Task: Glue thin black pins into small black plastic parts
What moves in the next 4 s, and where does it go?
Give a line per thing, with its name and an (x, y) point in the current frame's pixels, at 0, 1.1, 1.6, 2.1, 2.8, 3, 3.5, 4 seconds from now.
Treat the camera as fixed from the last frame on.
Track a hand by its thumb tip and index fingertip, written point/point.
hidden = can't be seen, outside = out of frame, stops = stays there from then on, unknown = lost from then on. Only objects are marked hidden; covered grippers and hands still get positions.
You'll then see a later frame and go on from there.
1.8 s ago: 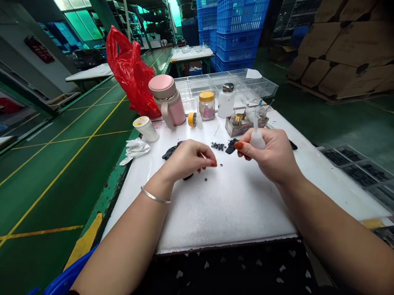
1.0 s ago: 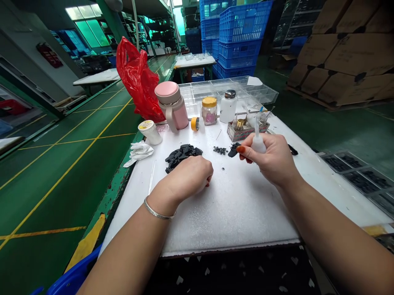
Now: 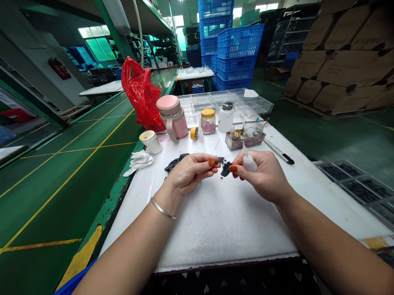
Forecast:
white glue bottle: (249, 162) (245, 164) (244, 162) (243, 162) (241, 162) (246, 156) stops
small black plastic part: (226, 170) (223, 171) (224, 172) (223, 172) (223, 172) (226, 165) (223, 160) (223, 161)
left hand: (218, 164)/(217, 161) (223, 167)/(219, 162) (224, 167)/(220, 163) (223, 166)/(220, 163) (223, 165)/(220, 166) (225, 163)/(225, 159) stops
right hand: (226, 168)/(233, 173) (226, 168)/(231, 175) (222, 168)/(231, 175) (220, 168)/(230, 173) (220, 168)/(230, 174) (225, 162)/(234, 169) (225, 164)/(228, 167) (226, 161)/(227, 162)

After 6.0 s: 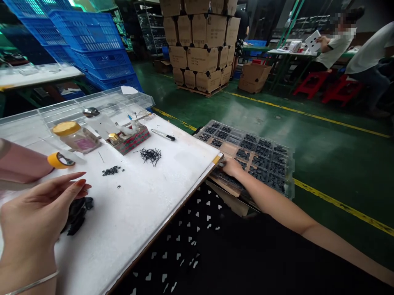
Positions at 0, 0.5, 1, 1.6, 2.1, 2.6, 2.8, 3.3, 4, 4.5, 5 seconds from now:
white glue bottle: hidden hidden (188, 130) (158, 162) (150, 155) (141, 147) (131, 147) (138, 149) (97, 167) (103, 165) (103, 173)
small black plastic part: hidden hidden hidden hidden hidden hidden hidden (85, 195) (75, 186) (69, 190) (78, 189)
right hand: (220, 168)/(221, 166) (221, 166)/(223, 166) (177, 139)/(179, 138) (162, 165)/(162, 169) unknown

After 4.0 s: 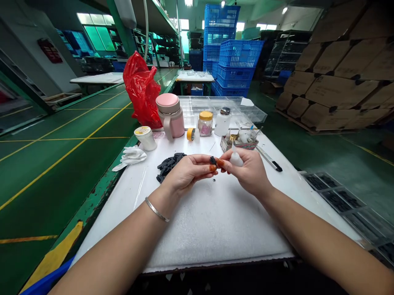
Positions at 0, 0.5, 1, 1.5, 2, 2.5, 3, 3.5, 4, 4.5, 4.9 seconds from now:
white glue bottle: (236, 159) (245, 161) (236, 165) (234, 162) (236, 157) (233, 161) (246, 147) (239, 154) (237, 155) (237, 147) (247, 149)
small black plastic part: (213, 162) (212, 163) (215, 165) (214, 163) (214, 163) (215, 165) (227, 154) (221, 163) (219, 161) (210, 156) (209, 156)
left hand: (220, 168)/(219, 163) (216, 168)/(215, 159) (218, 167)/(219, 161) (217, 166)/(216, 160) (219, 166)/(217, 163) (219, 170)/(217, 167) (216, 168)/(217, 169) (208, 180)/(215, 184) (220, 169)/(218, 165) (208, 161)/(209, 159) (206, 160)/(207, 158)
right hand: (218, 162)/(220, 164) (226, 160)/(228, 163) (225, 163)/(226, 166) (221, 161)/(222, 166) (219, 160)/(221, 164) (216, 163)/(219, 168) (229, 152)/(231, 156) (221, 160)/(225, 164) (219, 159)/(224, 163) (232, 150)/(228, 147) (234, 154)/(242, 148)

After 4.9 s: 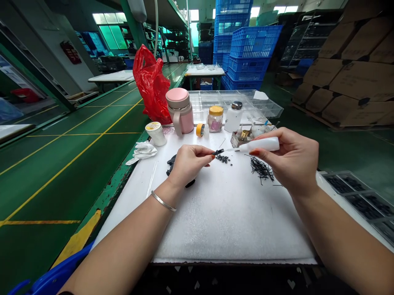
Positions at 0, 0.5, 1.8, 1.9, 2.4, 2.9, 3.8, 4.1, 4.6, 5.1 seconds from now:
white glue bottle: (262, 145) (259, 146) (265, 134) (262, 133) (245, 152) (256, 151) (254, 164) (255, 170) stops
small black plastic part: (219, 152) (220, 154) (221, 152) (221, 152) (225, 154) (232, 154) (229, 166) stops
left hand: (216, 156)/(217, 154) (217, 158)/(218, 156) (218, 157)/(219, 155) (217, 157)/(218, 156) (227, 160)/(226, 160) (226, 159)/(224, 156) (226, 161)/(223, 157) (224, 157)/(222, 156) (224, 159)/(221, 158) (225, 161)/(224, 158)
right hand: (248, 150)/(257, 144) (247, 149)/(254, 145) (262, 131)/(264, 132) (257, 134)/(265, 130) (227, 166)/(228, 158) (234, 153)/(238, 159) (233, 164)/(238, 172) (233, 168)/(237, 173) (233, 168)/(236, 174) (233, 169)/(238, 176)

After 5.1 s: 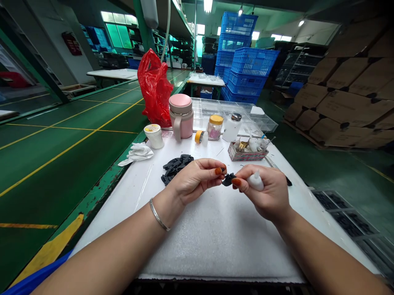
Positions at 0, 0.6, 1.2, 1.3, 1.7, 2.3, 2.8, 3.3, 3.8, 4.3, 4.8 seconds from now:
white glue bottle: (255, 181) (254, 180) (252, 175) (252, 174) (252, 173) (251, 172) (249, 173) (248, 173) (251, 173) (254, 172) (254, 171)
left hand: (226, 172)/(224, 168) (230, 173)/(225, 171) (228, 176)/(223, 170) (227, 177)/(223, 170) (228, 177)/(224, 170) (227, 180)/(222, 173) (226, 185)/(222, 177) (226, 186)/(222, 178) (226, 184)/(221, 176) (228, 177)/(223, 171) (228, 179)/(224, 171)

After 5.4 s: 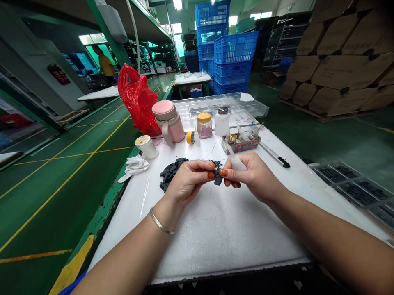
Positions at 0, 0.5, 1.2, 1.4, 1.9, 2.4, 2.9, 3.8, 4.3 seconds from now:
small black plastic part: (218, 178) (220, 177) (218, 176) (216, 178) (216, 178) (217, 165) (216, 165) (213, 170) (213, 170)
left hand: (218, 176)/(212, 169) (217, 175)/(213, 173) (213, 169)/(210, 167) (216, 172)/(212, 171) (217, 173)/(213, 174) (221, 171)/(214, 161) (215, 166)/(215, 160) (210, 164)/(212, 165) (210, 164)/(212, 164)
right hand: (216, 174)/(225, 179) (218, 172)/(226, 179) (219, 173)/(226, 178) (216, 177)/(224, 180) (214, 177)/(223, 180) (217, 166)/(223, 171) (215, 171)/(219, 175) stops

